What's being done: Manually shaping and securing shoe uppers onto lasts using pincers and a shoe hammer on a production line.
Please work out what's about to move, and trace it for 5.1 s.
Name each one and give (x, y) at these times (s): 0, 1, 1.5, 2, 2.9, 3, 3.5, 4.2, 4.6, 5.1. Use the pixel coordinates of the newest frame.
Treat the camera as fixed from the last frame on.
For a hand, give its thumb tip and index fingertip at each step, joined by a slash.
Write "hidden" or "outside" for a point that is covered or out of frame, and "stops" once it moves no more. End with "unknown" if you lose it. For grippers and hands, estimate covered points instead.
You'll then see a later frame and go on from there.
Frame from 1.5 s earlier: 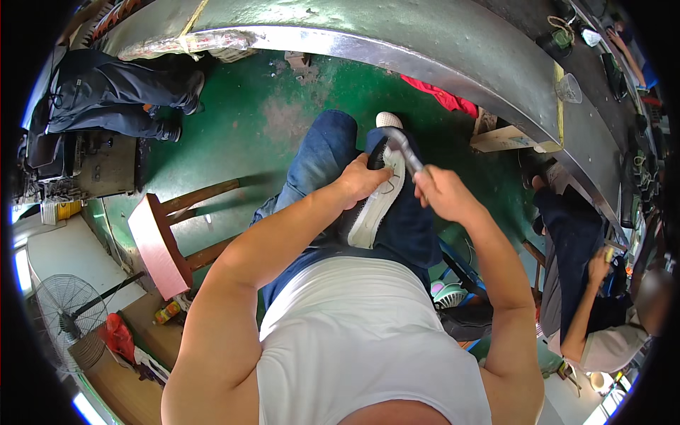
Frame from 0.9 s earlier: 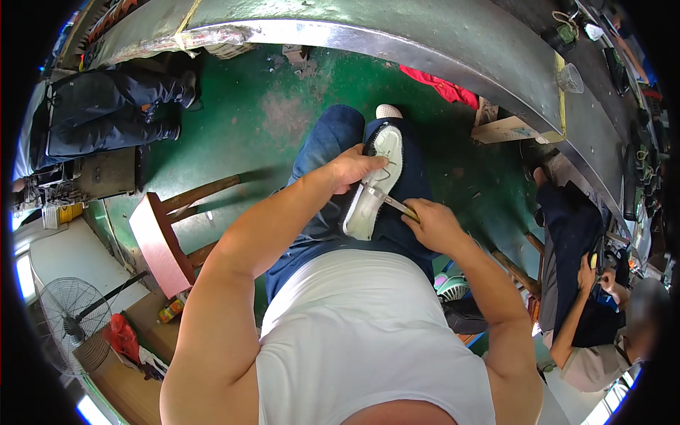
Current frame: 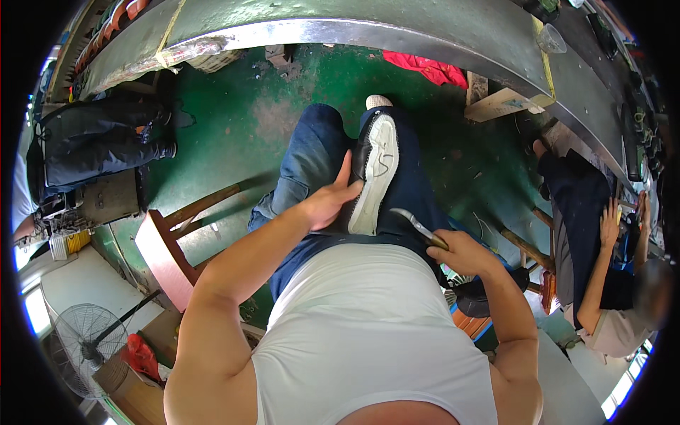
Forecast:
metal lasting pincers: (421, 228) (405, 204) (400, 211) stops
black shoe on green last: (373, 173) (346, 67) (348, 53) (344, 61) outside outside outside stops
left hand: (366, 189)/(347, 152) (287, 64)/(364, 60) (309, 42)/(361, 42) (318, 80)/(370, 60) (320, 31)/(336, 27) (309, 22)/(326, 17) outside outside outside (228, 37)/(205, 4)
right hand: (431, 249)/(435, 247) (412, 222)/(422, 217) (379, 130)/(385, 89) (370, 136)/(355, 129) outside outside outside outside outside (403, 107)/(409, 98)

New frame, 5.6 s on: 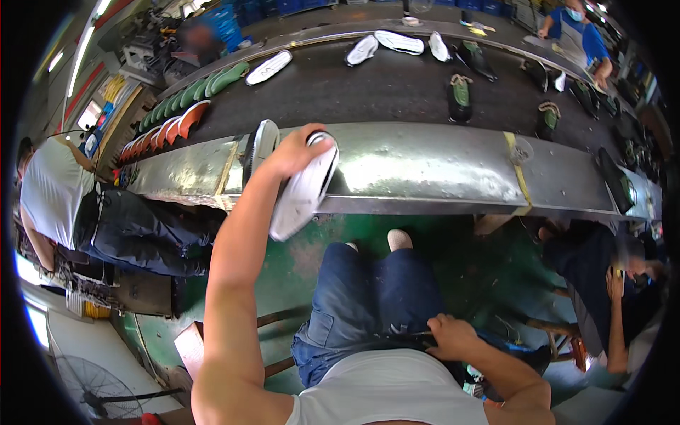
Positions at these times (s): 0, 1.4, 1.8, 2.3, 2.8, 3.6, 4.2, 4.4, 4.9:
metal lasting pincers: (423, 336) (415, 286) (405, 284) (403, 283) (406, 279) (416, 277) (411, 308) stops
black shoe on green last: (305, 186) (365, 313) (370, 310) (369, 307) (376, 301) (387, 295) (391, 298) (386, 296) (387, 287)
left hand: (327, 147)/(318, 131) (369, 280)/(364, 258) (370, 276)/(367, 255) (369, 273)/(367, 256) (376, 264)/(375, 251) (377, 307)/(372, 278) (384, 323)/(376, 295) (373, 315)/(375, 296) (367, 292)/(368, 286)
right hand: (430, 351)/(435, 328) (414, 307)/(413, 306) (408, 303)/(400, 309) (402, 301)/(405, 300) (415, 300)/(419, 293) (408, 300)/(417, 290) (427, 314)/(418, 297) (435, 319)/(425, 308) (417, 324)/(417, 314)

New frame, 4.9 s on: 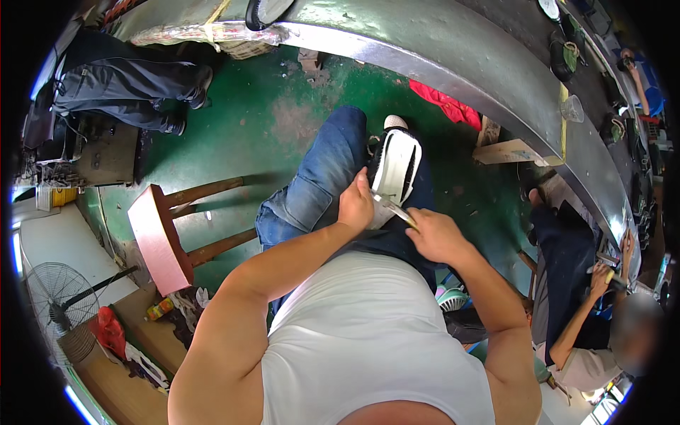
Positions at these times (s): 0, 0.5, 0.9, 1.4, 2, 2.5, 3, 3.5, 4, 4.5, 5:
metal lasting pincers: (397, 210) (419, 189) (409, 174) (423, 198) (416, 207) (400, 198) (403, 193) (418, 209) (411, 177) (396, 223) (405, 250)
black shoe on green last: (392, 175) (395, 177) (385, 181) (390, 172) (385, 193) (382, 192) (383, 194) (385, 192) (386, 197) (384, 196) (389, 193)
left hand: (361, 174)/(362, 168) (384, 193)/(392, 167) (373, 199)/(361, 171) (366, 210)/(357, 164) (372, 162)/(387, 178) (368, 169)/(388, 181) (367, 171)/(387, 185) (392, 173)/(389, 167) (397, 182)/(387, 174) (397, 180)/(394, 179) (390, 204)/(378, 174)
right hand: (408, 231)/(412, 218) (427, 211)/(431, 210) (413, 190)/(422, 192) (421, 216)/(420, 217) (423, 231)/(425, 211) (401, 219)/(408, 217) (410, 218)/(424, 216) (418, 227)/(413, 233) (417, 185)/(423, 197) (406, 239)/(413, 228) (417, 262)/(425, 256)

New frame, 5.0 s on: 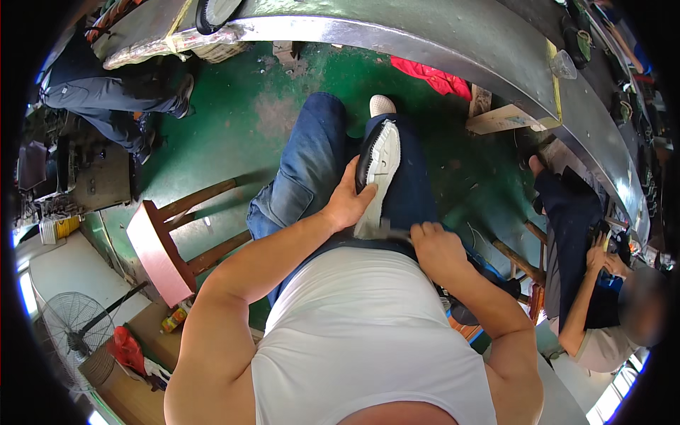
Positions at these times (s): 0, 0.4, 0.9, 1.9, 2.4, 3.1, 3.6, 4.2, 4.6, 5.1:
metal lasting pincers: (397, 233) (414, 184) (406, 206) (406, 221) (406, 221) (406, 221) (404, 221) (404, 189) (386, 159) (382, 162)
black shoe on green last: (376, 175) (375, 176) (360, 112) (394, 2) outside outside stops
black shoe on green last: (218, 12) (218, 12) (218, 12) (218, 12) (218, 12) outside (341, 175) (347, 182) stops
left hand: (377, 186)/(362, 156) (368, 205)/(350, 166) (333, 127)/(357, 111) (351, 10)/(400, 21) outside outside (344, 139)/(327, 105) (344, 138)/(346, 112) stops
right hand: (412, 244)/(420, 238) (414, 206)/(420, 214) (411, 224)/(420, 221) (391, 63)/(415, 7) (468, 70)/(494, 51) (462, 70)/(488, 48) (424, 248)/(419, 213) (405, 221)/(397, 212) (385, 182)/(384, 182) (388, 181)/(399, 178)

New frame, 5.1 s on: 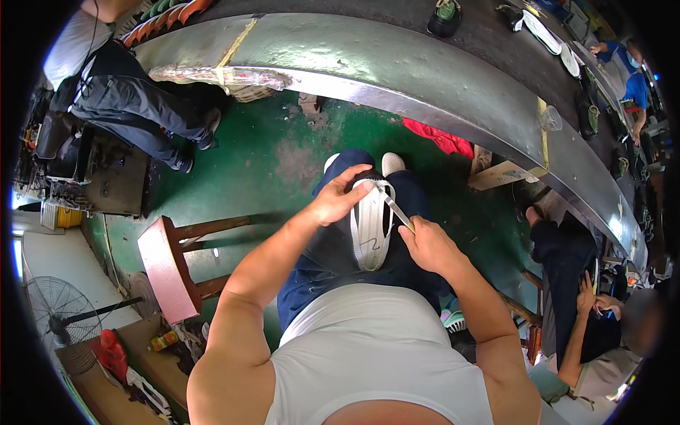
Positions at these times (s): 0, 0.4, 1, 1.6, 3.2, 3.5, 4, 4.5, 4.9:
metal lasting pincers: (398, 211) (395, 194) (411, 227) (406, 227) (416, 200) (420, 220) (428, 227) (407, 219) (403, 230)
black shoe on green last: (371, 222) (373, 220) (385, 222) (395, 219) (390, 213) (389, 209) (384, 217) (387, 224) (387, 216)
left hand: (369, 188)/(371, 168) (373, 189)/(372, 169) (364, 233)/(370, 195) (378, 247)/(375, 209) (380, 223)/(366, 198) (371, 241)/(361, 198) (384, 165)/(384, 180) (372, 206)/(376, 200) (391, 195)/(383, 190)
right hand: (403, 228)/(411, 226) (400, 212)/(404, 220) (400, 238)/(402, 229) (427, 238)/(423, 216) (420, 212)/(425, 217) (416, 238)/(417, 238) (430, 249)/(430, 235) (419, 240)/(425, 240) (397, 247)/(395, 245)

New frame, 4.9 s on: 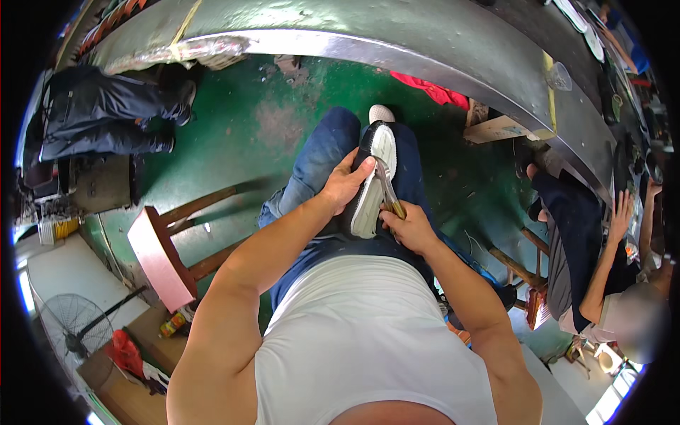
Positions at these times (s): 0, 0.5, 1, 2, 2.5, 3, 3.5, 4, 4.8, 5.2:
metal lasting pincers: (390, 193) (403, 158) (422, 174) (404, 230) (411, 190) (390, 223) stops
black shoe on green last: (371, 180) (380, 185) (373, 183) (384, 185) (372, 182) (376, 68) (383, 68) (391, 76) outside outside
left hand: (374, 156)/(366, 149) (388, 163)/(373, 154) (388, 167)/(365, 158) (378, 213)/(358, 170) (366, 205)/(349, 170) (346, 59)/(400, 69) (353, 65)/(402, 71) (371, 80)/(404, 80) (346, 124)/(357, 116) outside
right hand: (384, 212)/(383, 209) (410, 171)/(414, 178) (422, 197)/(428, 203) (421, 254)/(422, 251) (414, 215)/(414, 222) (407, 244)/(417, 226) (411, 141)/(423, 118) (394, 150)/(436, 96) (488, 24)/(490, 20) (495, 31)/(497, 26)

